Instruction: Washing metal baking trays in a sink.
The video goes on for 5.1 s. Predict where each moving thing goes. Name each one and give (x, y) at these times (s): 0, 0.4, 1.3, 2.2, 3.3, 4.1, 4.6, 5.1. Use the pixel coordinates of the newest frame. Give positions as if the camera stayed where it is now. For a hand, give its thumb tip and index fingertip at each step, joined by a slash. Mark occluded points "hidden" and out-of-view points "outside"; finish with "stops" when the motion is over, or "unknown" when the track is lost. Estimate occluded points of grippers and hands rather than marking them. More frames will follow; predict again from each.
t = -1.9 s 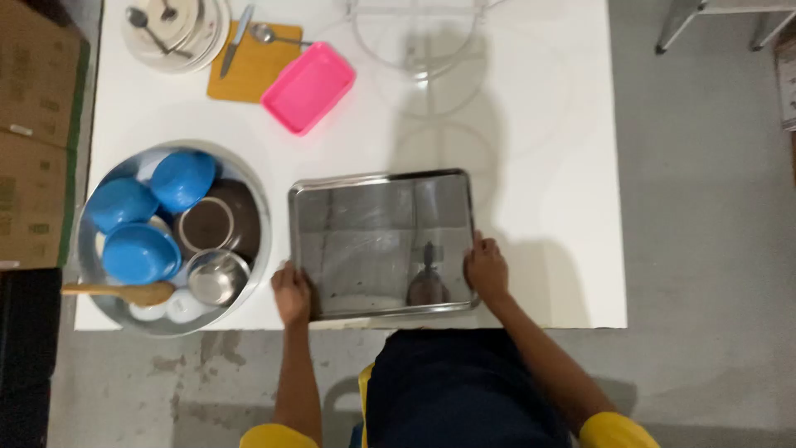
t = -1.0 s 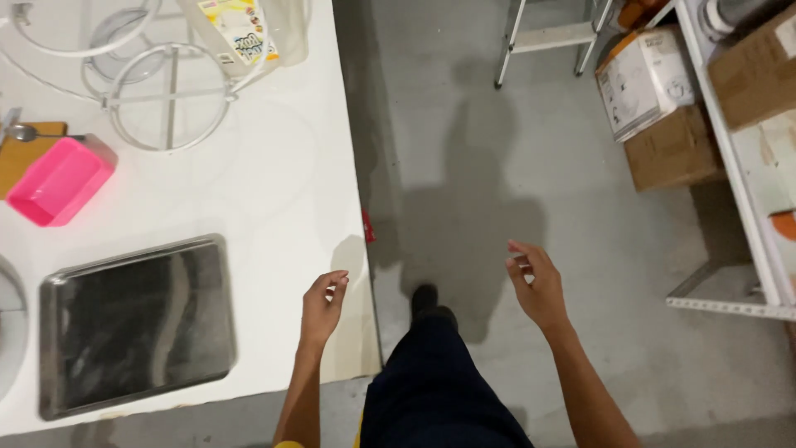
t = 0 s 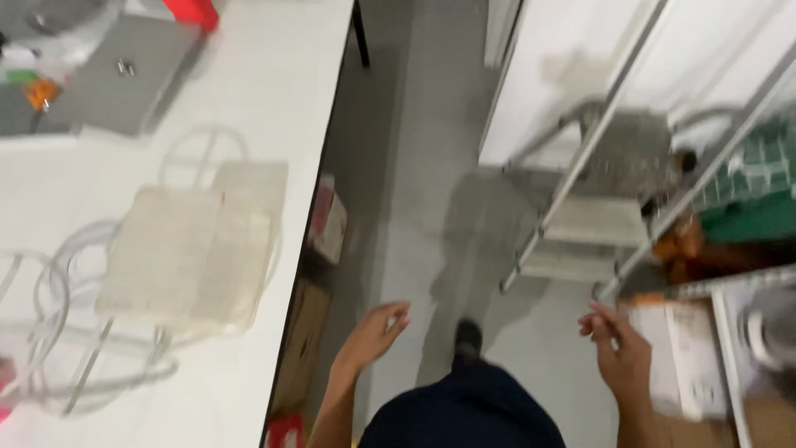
left hand: (407, 319)/(406, 305) (373, 196)/(372, 198) outside outside outside outside outside outside
right hand: (594, 324)/(593, 307) (489, 130)/(482, 123) outside outside outside outside outside outside

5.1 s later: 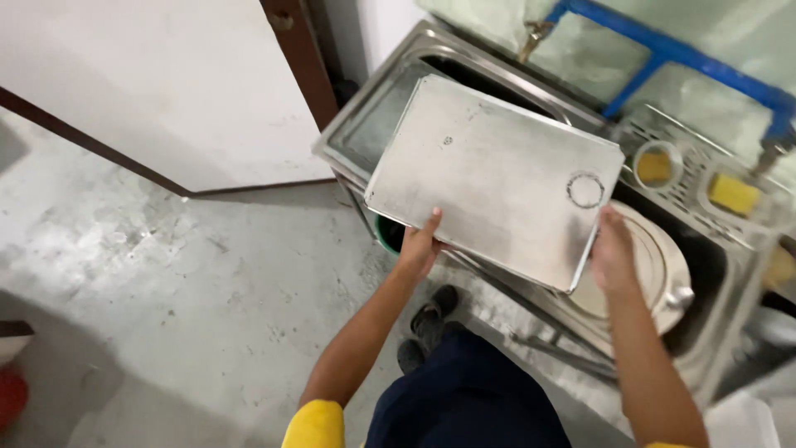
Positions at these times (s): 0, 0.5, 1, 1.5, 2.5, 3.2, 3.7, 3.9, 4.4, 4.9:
aluminium baking tray with ring mark: (495, 180) (486, 155) (483, 149) (481, 147) (487, 133) (469, 127) (467, 131) (471, 139) (464, 129) (461, 126)
left hand: (436, 207)/(434, 206) (458, 126)/(451, 145) (543, 40)/(535, 46) (544, 46)/(533, 37) (480, 110)/(483, 82) (450, 105)/(447, 78) (449, 101)/(441, 78) (477, 107)/(468, 83) (443, 89)/(444, 62) (442, 93)/(433, 61)
right hand: (608, 210)/(595, 207) (565, 179)/(560, 184) (557, 178)/(557, 183) (557, 175)/(557, 179) (557, 175)/(557, 178) (450, 109)/(466, 88) (515, 130)/(546, 126) (517, 137)/(549, 133) (515, 132)/(546, 133) (494, 115)/(522, 104)

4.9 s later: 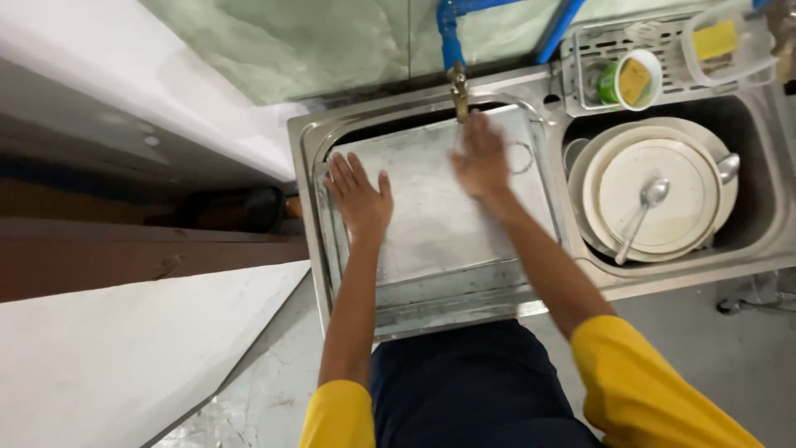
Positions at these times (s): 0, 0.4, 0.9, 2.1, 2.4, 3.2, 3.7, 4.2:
aluminium baking tray with ring mark: (439, 195) (445, 191) (444, 196) (499, 185) (487, 209) (533, 219) (572, 228) (456, 162)
left hand: (386, 176)/(350, 156) (398, 174)/(363, 158) (416, 246)/(390, 211) (381, 187)/(373, 176) (372, 190)/(378, 188) (452, 148)/(516, 186) (409, 215)/(418, 195) (355, 227)/(356, 222)
right hand: (451, 151)/(467, 119) (486, 206)/(503, 170) (436, 206)/(467, 175) (613, 181)/(612, 175) (606, 213)/(601, 206) unknown

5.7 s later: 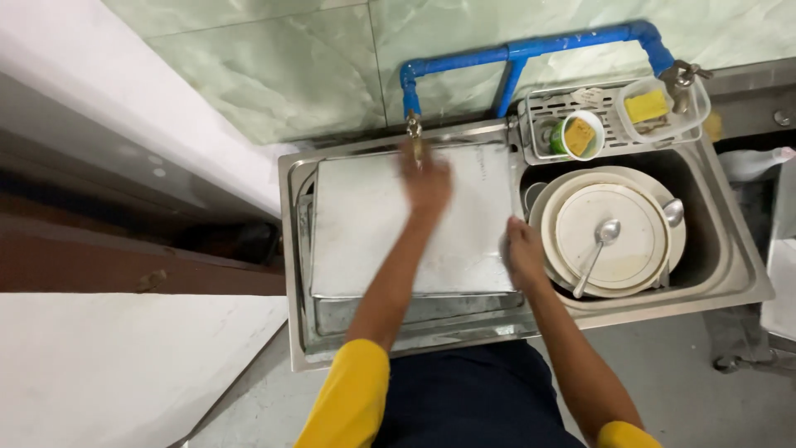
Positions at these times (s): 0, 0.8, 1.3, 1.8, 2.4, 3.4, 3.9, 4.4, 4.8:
aluminium baking tray with ring mark: (414, 221) (447, 218) (422, 222) (424, 216) (420, 229) (394, 199) (434, 184) (448, 186) (435, 187)
left hand: (441, 156)/(426, 142) (402, 168)/(384, 152) (491, 209)/(491, 174) (342, 217)/(324, 208) (334, 243)/(338, 241) (307, 229)/(304, 228) (364, 188)/(332, 183) (423, 220)/(405, 195) (446, 172)/(430, 149)
right hand: (514, 217)/(505, 236) (544, 220)/(532, 234) (516, 213)/(506, 230) (520, 201)/(515, 211) (410, 168)/(413, 148) (466, 197)/(487, 175) (527, 209)/(526, 207) (540, 212)/(543, 207) (521, 218)/(531, 203)

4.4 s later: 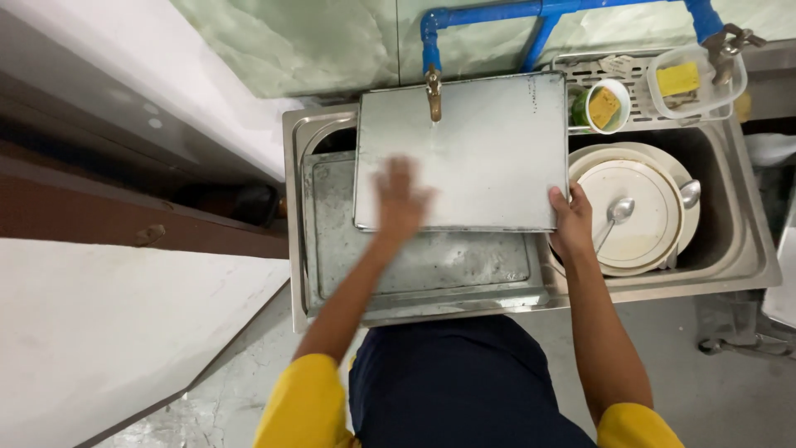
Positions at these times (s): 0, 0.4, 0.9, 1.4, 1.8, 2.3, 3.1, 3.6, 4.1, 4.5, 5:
aluminium baking tray with ring mark: (461, 154) (448, 155) (445, 184) (447, 197) (435, 201) (429, 208) (430, 193) (439, 191) (444, 169) stops
left hand: (433, 189)/(417, 161) (460, 139)/(445, 114) (366, 187)/(333, 167) (352, 218)/(354, 226) (334, 230)/(339, 232) (328, 225)/(334, 228) (445, 134)/(420, 117) (389, 175)/(381, 159) (343, 195)/(346, 196) (349, 204)/(352, 202) (361, 193)/(347, 187)
right hand: (556, 187)/(559, 181) (536, 192)/(547, 177) (543, 212)/(553, 193) (441, 202)/(450, 173) (448, 121)/(469, 98) (493, 154)/(515, 130) (527, 180)/(514, 195) (536, 179)/(517, 197) (507, 146)/(542, 131) (403, 200)/(412, 166) (536, 164)/(539, 182)

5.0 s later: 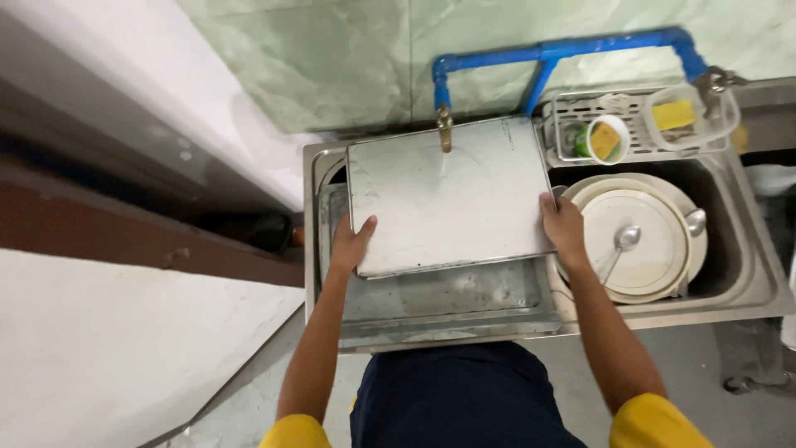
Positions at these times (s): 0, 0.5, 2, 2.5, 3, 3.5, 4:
aluminium baking tray with ring mark: (450, 198) (465, 188) hidden (550, 249) (459, 218) (444, 215) (461, 181)
left hand: (374, 218)/(360, 213) (432, 192)/(402, 174) (470, 183)/(511, 216) (403, 225)/(412, 226) (367, 236)/(371, 232) (356, 246)/(358, 244) (366, 202)/(366, 197)
right hand: (542, 192)/(545, 209) (564, 202)/(553, 219) unknown

